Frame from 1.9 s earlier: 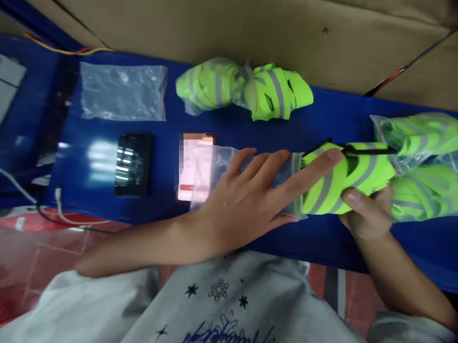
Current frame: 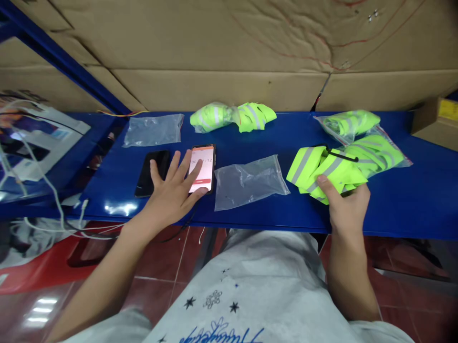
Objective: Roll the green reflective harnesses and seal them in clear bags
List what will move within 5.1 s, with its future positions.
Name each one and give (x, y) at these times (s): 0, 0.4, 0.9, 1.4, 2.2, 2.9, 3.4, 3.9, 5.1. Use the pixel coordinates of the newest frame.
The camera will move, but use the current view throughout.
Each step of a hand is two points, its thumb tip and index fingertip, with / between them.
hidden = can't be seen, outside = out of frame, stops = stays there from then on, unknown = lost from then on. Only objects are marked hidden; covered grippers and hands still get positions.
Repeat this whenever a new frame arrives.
green reflective harness: (326, 172) (321, 175) (323, 175) (319, 176) (317, 176) (329, 178) (307, 186) (306, 178) (308, 184)
clear zip bag: (250, 182) (250, 182) (250, 182) (250, 182) (250, 182) (257, 180) (251, 184) (257, 182) (249, 162)
left hand: (203, 184)/(205, 163) (274, 199)/(271, 154) (229, 179)/(223, 149) (195, 183)/(194, 169) (253, 199)/(248, 158) (283, 199)/(294, 147) (284, 210)/(299, 154) (298, 211)/(305, 139) (292, 195)/(343, 157)
right hand: (315, 176)/(329, 168) (311, 178)/(324, 172) (313, 179)/(327, 171) (309, 180)/(323, 172) (307, 180)/(321, 172) (322, 178)/(333, 171) (303, 186)/(309, 183) (304, 178)/(299, 167) (294, 199)/(293, 192)

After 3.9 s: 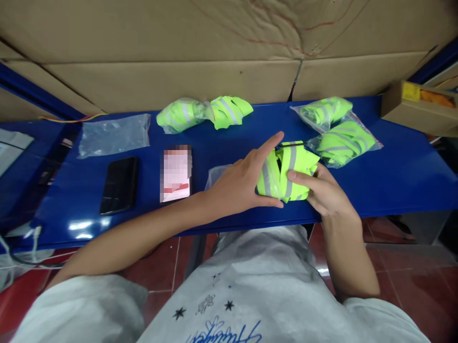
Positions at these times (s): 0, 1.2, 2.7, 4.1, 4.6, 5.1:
green reflective harness: (286, 172) (288, 179) (279, 182) (242, 164) (261, 206) (258, 209)
clear zip bag: (240, 181) (231, 161) (231, 169) (238, 164) (265, 200) (255, 207)
left hand: (282, 206)/(280, 133) (275, 191)/(317, 150) (271, 182)/(293, 151) (286, 176)/(326, 160) (295, 206)/(302, 165) (268, 187)/(266, 179)
right hand: (283, 173)/(279, 162) (276, 196)/(276, 188) (284, 190)/(271, 176) (272, 200)/(268, 191) (289, 206)/(273, 189) (294, 181)/(308, 187)

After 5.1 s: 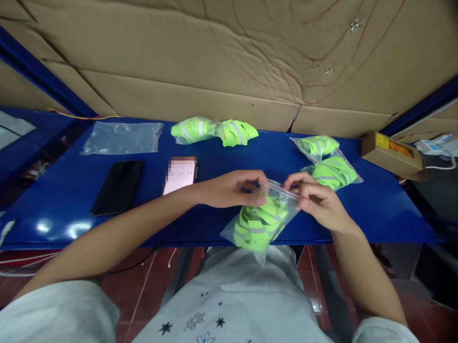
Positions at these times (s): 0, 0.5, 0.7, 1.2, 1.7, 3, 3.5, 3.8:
green reflective harness: (259, 224) (260, 208) (261, 211) (256, 207) (256, 206) (254, 221) (253, 224) (251, 226)
clear zip bag: (260, 220) (260, 206) (262, 207) (257, 204) (257, 203) (252, 218) (252, 219) (250, 222)
left hand: (271, 204)/(268, 196) (258, 176)/(249, 167) (259, 177)/(258, 179) (256, 177)/(254, 176) (251, 173)/(252, 174) (253, 183)/(254, 185) (259, 195)/(259, 186) (261, 195)/(261, 188)
right hand: (292, 201)/(303, 208) (280, 182)/(278, 170) (277, 181)/(282, 183) (281, 175)/(281, 180) (280, 176)/(284, 180) (275, 196)/(281, 195) (269, 197)/(274, 195) (273, 204)/(276, 200)

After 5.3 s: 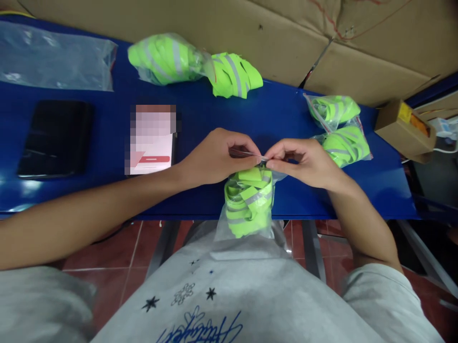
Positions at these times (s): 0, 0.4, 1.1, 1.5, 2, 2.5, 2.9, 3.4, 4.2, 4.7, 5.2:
green reflective harness: (248, 201) (246, 195) (250, 200) (254, 198) (258, 201) (260, 202) (260, 204) (259, 209) (269, 194) (351, 110) (351, 110)
clear zip bag: (247, 200) (246, 194) (249, 198) (253, 196) (256, 199) (258, 201) (258, 203) (257, 210) (265, 193) (351, 110) (351, 110)
clear zip bag: (54, 58) (54, 58) (54, 58) (54, 58) (54, 58) (54, 58) (54, 58) (54, 58) (54, 58) (63, 54) (37, 29)
left hand: (264, 160)/(260, 163) (259, 155)/(256, 157) (263, 160)/(261, 160) (260, 159)/(257, 160) (260, 164)/(259, 165) (259, 161)/(261, 163) (262, 165)/(254, 162) (263, 169)/(254, 169) (255, 144)/(254, 145) (100, 93)/(82, 49) (61, 56)/(42, 50)
right hand: (265, 167)/(266, 162) (266, 163)/(271, 162) (266, 166)/(270, 164) (268, 165)/(272, 163) (268, 166)/(269, 165) (264, 164)/(269, 166) (264, 163)/(266, 165) (257, 169)/(261, 170) (271, 149)/(271, 152) (271, 85)/(266, 71) (230, 98)/(228, 75)

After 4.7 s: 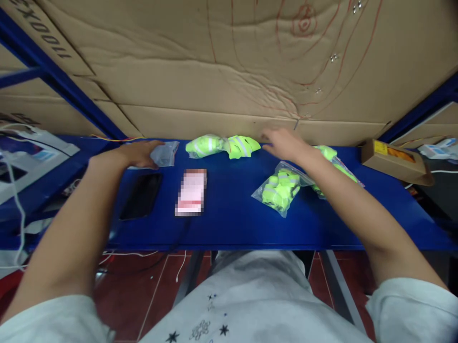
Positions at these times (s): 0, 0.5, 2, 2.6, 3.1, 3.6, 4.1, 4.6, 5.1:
green reflective harness: (242, 147) (240, 149) (282, 171) (285, 182) (269, 160) (271, 179) (275, 196) (267, 212) (271, 214)
clear zip bag: (159, 154) (153, 147) (260, 177) stops
left hand: (168, 168)/(165, 149) (159, 156)/(149, 153) (287, 185)/(288, 181) (269, 181)/(285, 150) (269, 167)/(266, 135) (272, 124)/(279, 139) (290, 216)/(286, 206) (290, 194)/(284, 193) (289, 234)/(289, 193)
right hand: (265, 147)/(261, 141) (240, 157)/(238, 145) (287, 150)/(274, 159) (278, 158)/(268, 169) (276, 156)/(268, 145) (269, 177)/(265, 139) (296, 145)/(287, 159) (277, 168)/(278, 149) (300, 166)/(285, 172)

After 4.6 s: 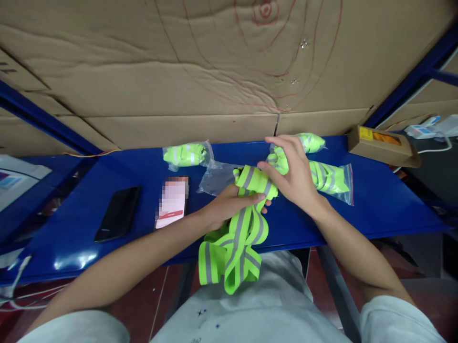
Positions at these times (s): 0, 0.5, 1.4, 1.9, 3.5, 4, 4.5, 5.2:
green reflective harness: (242, 221) (244, 223) (241, 240) (264, 243) (237, 240) (251, 177) (259, 205) (259, 213)
left hand: (271, 196)/(268, 194) (270, 240)/(273, 193) (256, 217)/(268, 214) unknown
right hand: (253, 170)/(253, 149) (275, 166)/(264, 172) (271, 201)/(258, 189) (299, 203)/(286, 186) (395, 140)/(375, 138) outside (352, 199)/(344, 177) (279, 201)/(270, 190)

